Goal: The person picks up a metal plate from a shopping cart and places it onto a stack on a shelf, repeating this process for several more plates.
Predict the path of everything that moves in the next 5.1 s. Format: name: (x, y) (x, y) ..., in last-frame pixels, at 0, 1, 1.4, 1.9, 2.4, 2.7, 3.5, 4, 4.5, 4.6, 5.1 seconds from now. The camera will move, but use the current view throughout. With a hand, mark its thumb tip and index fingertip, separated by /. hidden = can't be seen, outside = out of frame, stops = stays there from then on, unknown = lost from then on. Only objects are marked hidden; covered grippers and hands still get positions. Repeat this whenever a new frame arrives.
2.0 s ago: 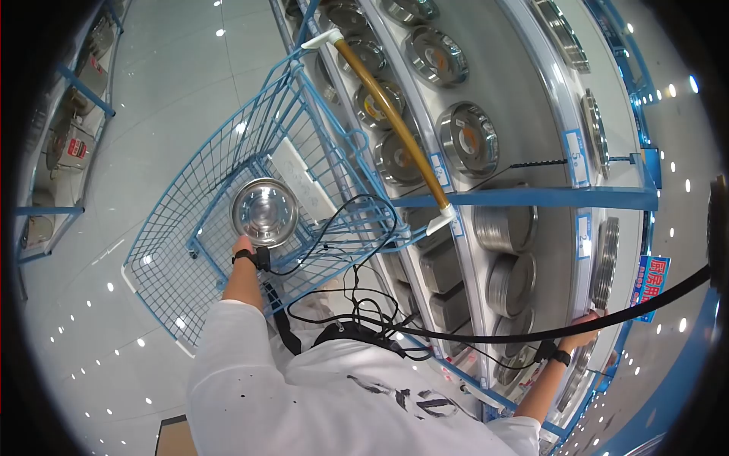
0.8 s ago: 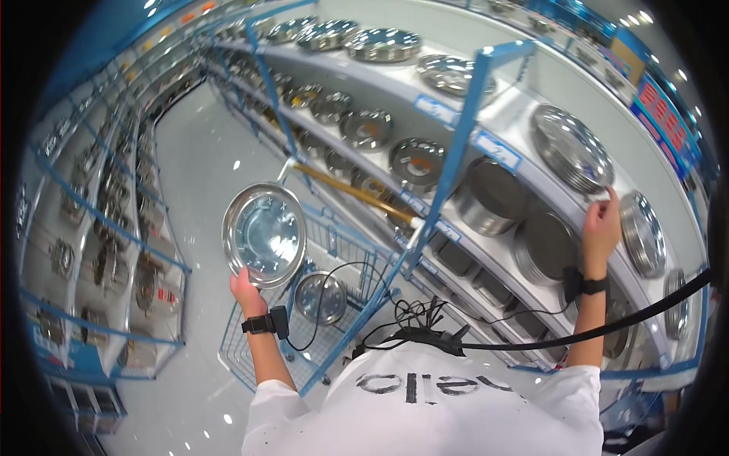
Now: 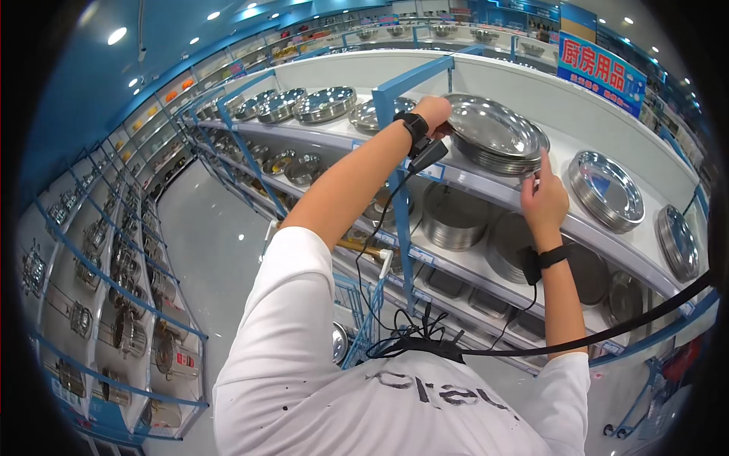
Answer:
round steel plate: (337, 343) (337, 343) (337, 343) (323, 343) (324, 343) (320, 341) (293, 207) (486, 125) (502, 130) stops
left hand: (445, 112)/(446, 118) (282, 276)/(287, 275) (309, 355)/(307, 355) (321, 366)/(321, 367) (319, 362)/(319, 365) (310, 355)/(312, 354) (257, 241)/(261, 232) (444, 110)/(442, 115) (451, 115)/(449, 119) (437, 121)/(438, 123) (281, 295)/(286, 293)
right hand: (532, 178)/(543, 152) (529, 176)/(530, 154) (532, 175)/(534, 153) (552, 169)/(558, 153) (542, 170)/(547, 150) (533, 171)/(538, 154) (524, 174)/(531, 153) (527, 178)/(542, 149) (526, 176)/(528, 153) stops

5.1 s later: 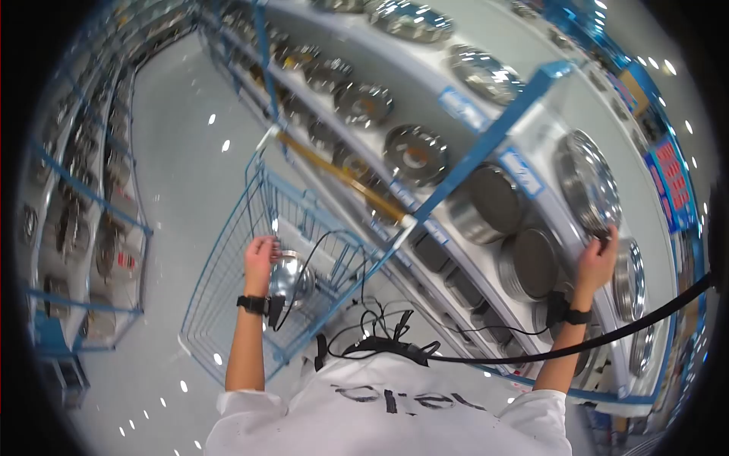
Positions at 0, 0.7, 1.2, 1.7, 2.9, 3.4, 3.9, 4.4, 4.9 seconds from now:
round steel plate: (288, 277) (288, 277) (294, 284) (292, 282) (567, 165) (584, 164) (586, 180) stops
left hand: (271, 242)/(277, 239) (278, 296)/(276, 297) (277, 298)/(277, 303) (279, 299)/(274, 301) (549, 176)/(554, 159) (582, 141)/(574, 137) (572, 154)/(566, 149) (492, 186)/(497, 167) (257, 294)/(260, 297)
right hand: (599, 240)/(612, 225) (600, 237)/(612, 225) (601, 239)/(613, 227) (602, 238)/(614, 225) (605, 251)/(626, 242) (605, 257)/(628, 247) (602, 251)/(616, 240) (600, 246)/(612, 233) (596, 235)/(606, 222)

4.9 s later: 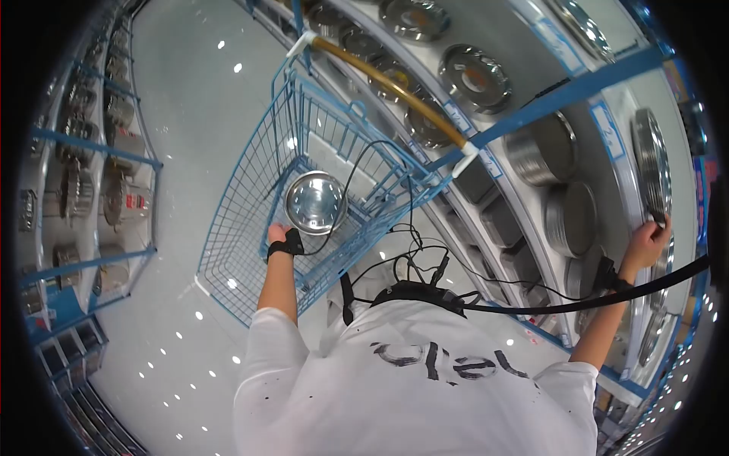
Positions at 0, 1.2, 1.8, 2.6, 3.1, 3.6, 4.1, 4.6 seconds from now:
round steel plate: (316, 203) (313, 200) (314, 129) (669, 152) (649, 145) (655, 158) (656, 164) (656, 164)
left hand: (282, 220)/(285, 223) (295, 214)/(295, 213) (302, 173)/(308, 171) (684, 158)/(678, 158) (668, 155)/(653, 123) (668, 168)/(657, 141) unknown
right hand: (655, 221)/(664, 212) (656, 223)/(667, 215) (657, 227)/(670, 219) (660, 236)/(674, 237) (657, 235)/(673, 230) (655, 229)/(668, 222) (655, 228)/(666, 218) (654, 222)/(665, 213)

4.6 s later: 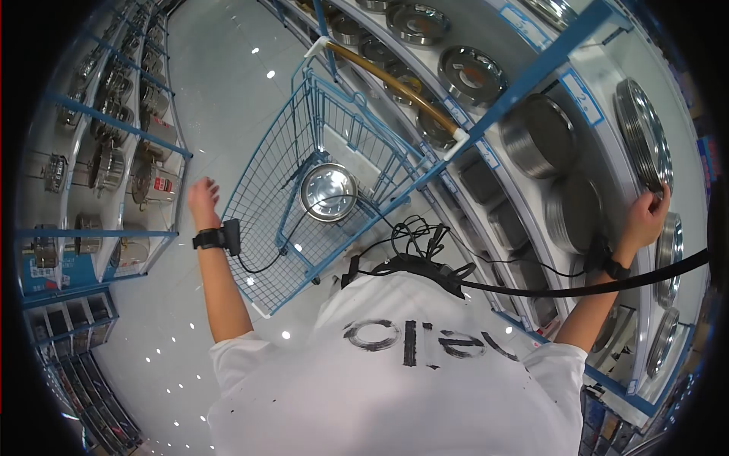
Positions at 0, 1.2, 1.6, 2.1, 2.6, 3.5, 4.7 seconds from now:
round steel plate: (328, 192) (327, 191) (308, 192) (317, 127) (630, 108) (651, 136) (650, 136)
left hand: (205, 178)/(208, 178) (306, 206)/(303, 212) (290, 202)/(287, 203) (269, 149)/(272, 142) (598, 46)/(599, 43) (639, 95)/(628, 88) (281, 192)/(285, 191)
right hand: (650, 193)/(662, 183) (652, 191)/(664, 187) (652, 193)/(665, 189) (656, 197)/(670, 187) (663, 213)/(687, 213) (656, 206)/(671, 199) (655, 195)/(664, 180)

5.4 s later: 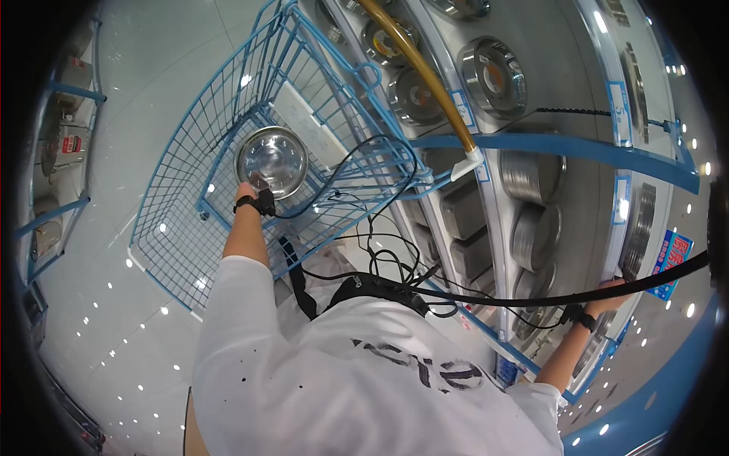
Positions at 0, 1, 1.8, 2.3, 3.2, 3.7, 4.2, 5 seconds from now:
round steel plate: (272, 163) (272, 164) (221, 100) (657, 292) (639, 231) stops
left hand: (254, 193)/(249, 191) (255, 196)/(252, 193) (195, 166)/(196, 163) (669, 295)/(667, 279) (657, 209)/(657, 194) (687, 340)/(688, 325) unknown
right hand: (624, 283)/(634, 276) (624, 281)/(632, 278) (625, 290)/(638, 287) (622, 295)/(637, 297) (622, 295)/(635, 296) (623, 290)/(636, 291) (623, 287)/(637, 287) (623, 278)/(634, 276)

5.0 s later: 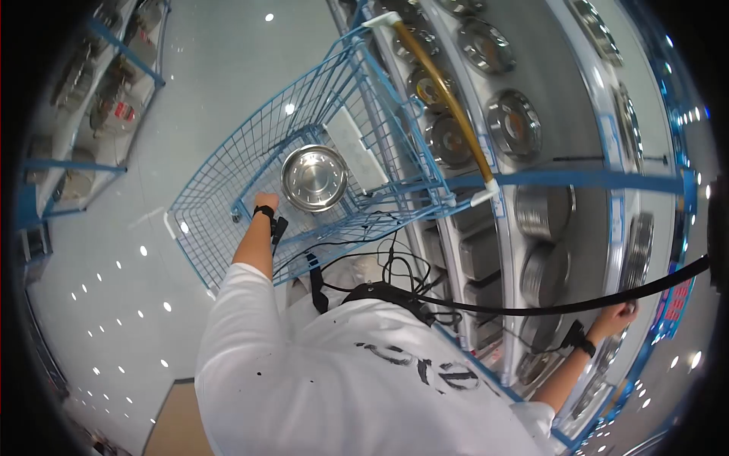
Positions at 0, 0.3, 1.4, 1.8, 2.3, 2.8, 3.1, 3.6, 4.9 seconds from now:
round steel plate: (314, 178) (313, 177) (264, 166) (488, 162) (654, 248) (640, 244) (640, 251) stops
left hand: (273, 195)/(271, 199) (285, 192)/(280, 197) (225, 183)/(226, 184) (413, 149)/(414, 129) (673, 232)/(668, 228) (652, 221)/(645, 210) (650, 232)/(643, 222) (652, 235)/(648, 222) (292, 189)/(286, 192)
right hand: (625, 303)/(636, 301) (627, 305)/(637, 302) (624, 302)/(633, 301) (625, 306)/(638, 302) (626, 318)/(642, 326) (623, 311)/(640, 310) (623, 311)/(636, 310) (625, 311)/(636, 308) (626, 303)/(637, 302)

